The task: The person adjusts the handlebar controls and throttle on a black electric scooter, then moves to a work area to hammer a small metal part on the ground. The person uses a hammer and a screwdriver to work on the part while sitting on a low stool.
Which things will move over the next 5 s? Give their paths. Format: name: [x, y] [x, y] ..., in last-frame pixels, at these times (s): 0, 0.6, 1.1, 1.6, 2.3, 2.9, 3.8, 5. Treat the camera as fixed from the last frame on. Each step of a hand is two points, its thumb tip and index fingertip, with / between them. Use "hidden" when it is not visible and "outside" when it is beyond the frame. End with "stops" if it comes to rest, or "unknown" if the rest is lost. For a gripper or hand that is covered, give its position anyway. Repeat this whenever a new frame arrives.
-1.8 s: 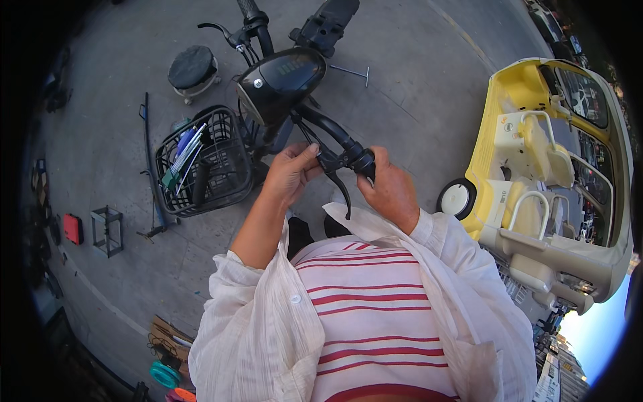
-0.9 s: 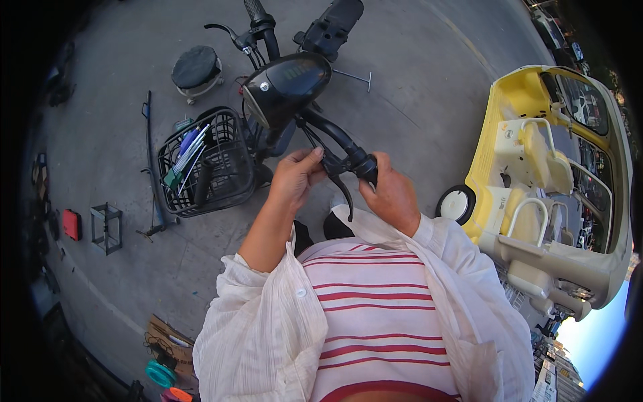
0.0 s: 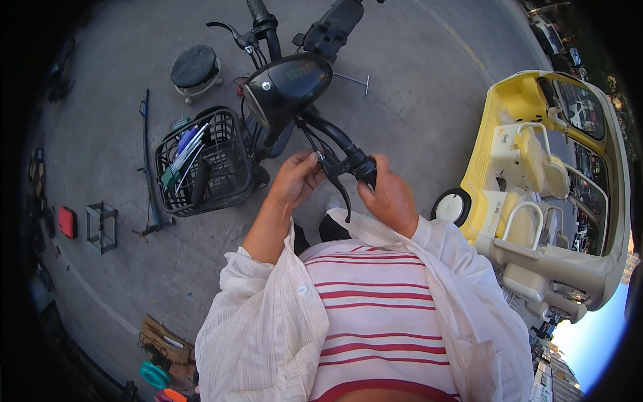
black brake lever: [343, 192] [343, 192] [343, 192] [343, 192] [343, 192] [343, 192] [351, 195] [328, 201]
left hand: [313, 154]/[323, 152] [319, 149]/[322, 153] [317, 150]/[322, 153] [314, 150]/[324, 151] [315, 140]/[324, 145] [316, 125]/[321, 132] [310, 132]/[317, 139] [317, 155]/[323, 151]
right hand: [364, 182]/[375, 161] [364, 181]/[375, 163] [362, 182]/[373, 162] [363, 180]/[374, 160] [361, 178]/[374, 158] [366, 179]/[377, 159] [355, 183]/[345, 196] [353, 178]/[366, 153]

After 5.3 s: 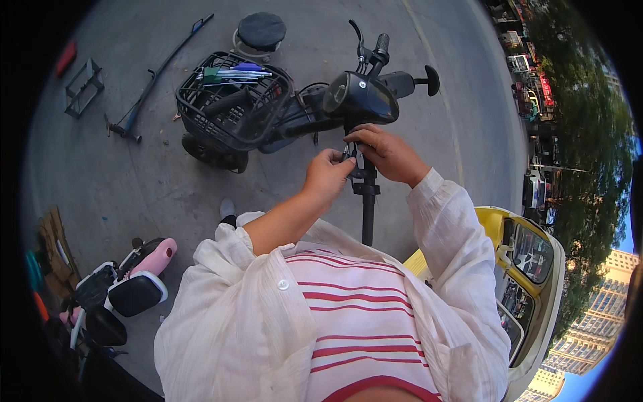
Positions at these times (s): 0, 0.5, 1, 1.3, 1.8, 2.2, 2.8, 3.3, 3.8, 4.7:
left hand: [353, 159]/[346, 160] [346, 155]/[335, 154] [334, 162]/[333, 161] [337, 163]/[335, 162] [339, 163]/[336, 162] [338, 163]/[335, 161] [336, 148]/[337, 153] [335, 150]/[335, 157] [336, 150]/[340, 157] [342, 150]/[337, 154]
right hand: [363, 147]/[355, 142] [352, 144]/[341, 142] [353, 147]/[340, 150] [352, 143]/[348, 144] [356, 141]/[346, 144] [352, 140]/[348, 141] [357, 138]/[350, 126] [348, 203]/[354, 183] [349, 205]/[361, 187] [352, 206]/[372, 192]

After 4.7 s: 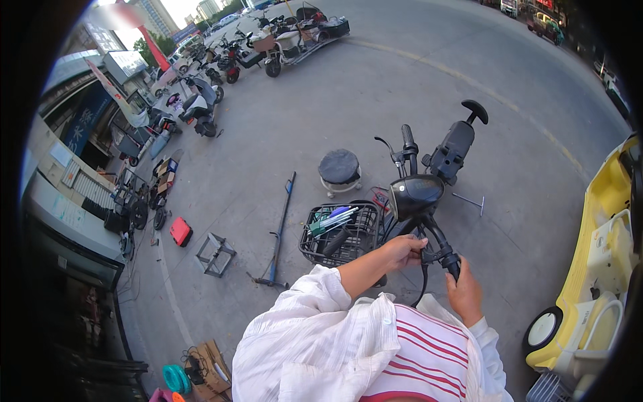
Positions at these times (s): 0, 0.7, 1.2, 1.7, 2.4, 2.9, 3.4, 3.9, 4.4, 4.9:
right hand: [448, 276]/[460, 257] [451, 276]/[462, 258] [450, 274]/[462, 258] [455, 274]/[463, 261] [455, 273]/[460, 268] [455, 272]/[461, 269] [456, 273]/[461, 269] [456, 274]/[462, 269] [456, 275]/[464, 267] [419, 291]/[425, 286]

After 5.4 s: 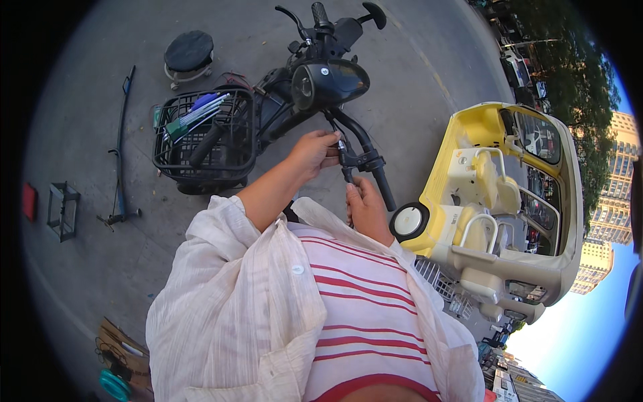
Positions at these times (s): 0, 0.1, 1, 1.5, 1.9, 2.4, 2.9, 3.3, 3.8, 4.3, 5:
black brake cable: [334, 127] [335, 129] [333, 125] [324, 135] [323, 127] [327, 127] [337, 138] [340, 139] stops
left hand: [340, 133]/[341, 138] [340, 134]/[341, 138] [336, 122]/[338, 127] [326, 119]/[326, 122] [322, 133]/[317, 122] [329, 153]/[332, 142] [342, 148]/[334, 145] [346, 147]/[334, 148] [354, 138]/[340, 149] [347, 144]/[343, 144] [346, 145]/[339, 146]
right hand: [350, 189]/[349, 187] [345, 188]/[345, 189] [359, 164]/[380, 158] [363, 162]/[380, 157] [356, 184]/[376, 167] [349, 192]/[353, 184] [350, 191]/[355, 184] [350, 188]/[355, 182] [353, 184]/[345, 183] [353, 184]/[345, 183] [345, 186]/[357, 176]

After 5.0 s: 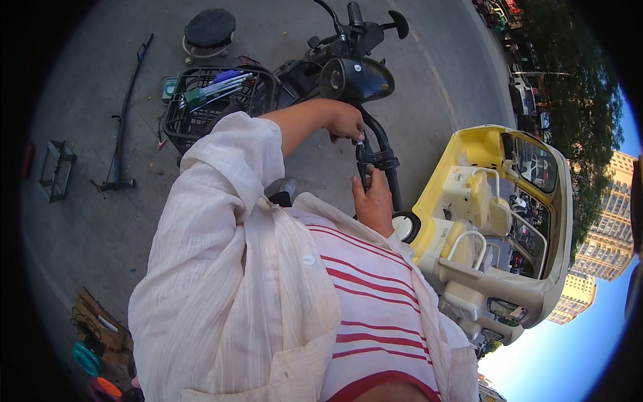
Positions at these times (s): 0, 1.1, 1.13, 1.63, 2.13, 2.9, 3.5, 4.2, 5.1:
black brake lever: [364, 175] [343, 185] [343, 186] [348, 177] [350, 193] [359, 187] [356, 187] [364, 197] [356, 200]
black brake cable: [360, 135] hidden hidden [355, 133] [346, 156] [347, 164] [349, 161] [336, 158] [346, 128]
left hand: [361, 141]/[353, 141] [362, 137]/[349, 138] [362, 137]/[349, 138] [353, 143]/[351, 137] [342, 163]/[342, 159] [350, 172]/[353, 167] [347, 171]/[352, 165] [331, 176]/[342, 168] [354, 145]/[341, 121]
right hand: [356, 180]/[368, 172] [357, 144]/[369, 141] [357, 144]/[368, 141] [367, 147]/[375, 139] [352, 182]/[353, 180] [368, 192]/[362, 186] [367, 190]/[358, 188] [370, 203]/[363, 196] [362, 204]/[355, 198]

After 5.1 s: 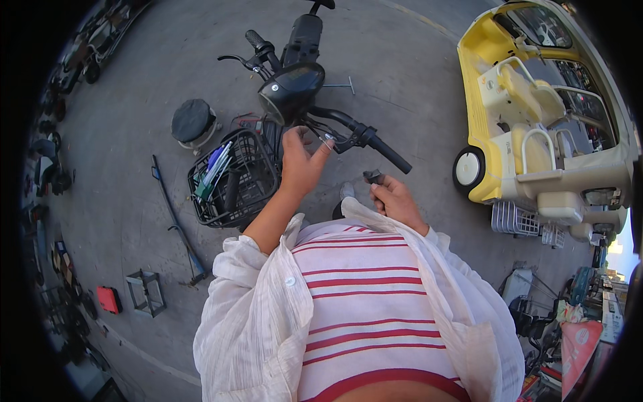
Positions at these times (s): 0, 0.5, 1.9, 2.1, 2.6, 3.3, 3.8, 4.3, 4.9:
black brake lever: [376, 181] [375, 185] [371, 190] [371, 191] [372, 191] [372, 190] [370, 190] stops
black brake cable: [315, 134] [326, 142] [332, 129] [331, 127] stops
left hand: [329, 142]/[308, 131] [332, 138]/[335, 141] [335, 142]/[337, 141] [333, 142]/[335, 141] [327, 152]/[326, 139] [328, 153]/[326, 144] [328, 157]/[326, 142] [328, 156]/[325, 140] [327, 156]/[324, 136]
right hand: [374, 186]/[366, 183] [373, 190]/[369, 192] [372, 194]/[369, 198] stops

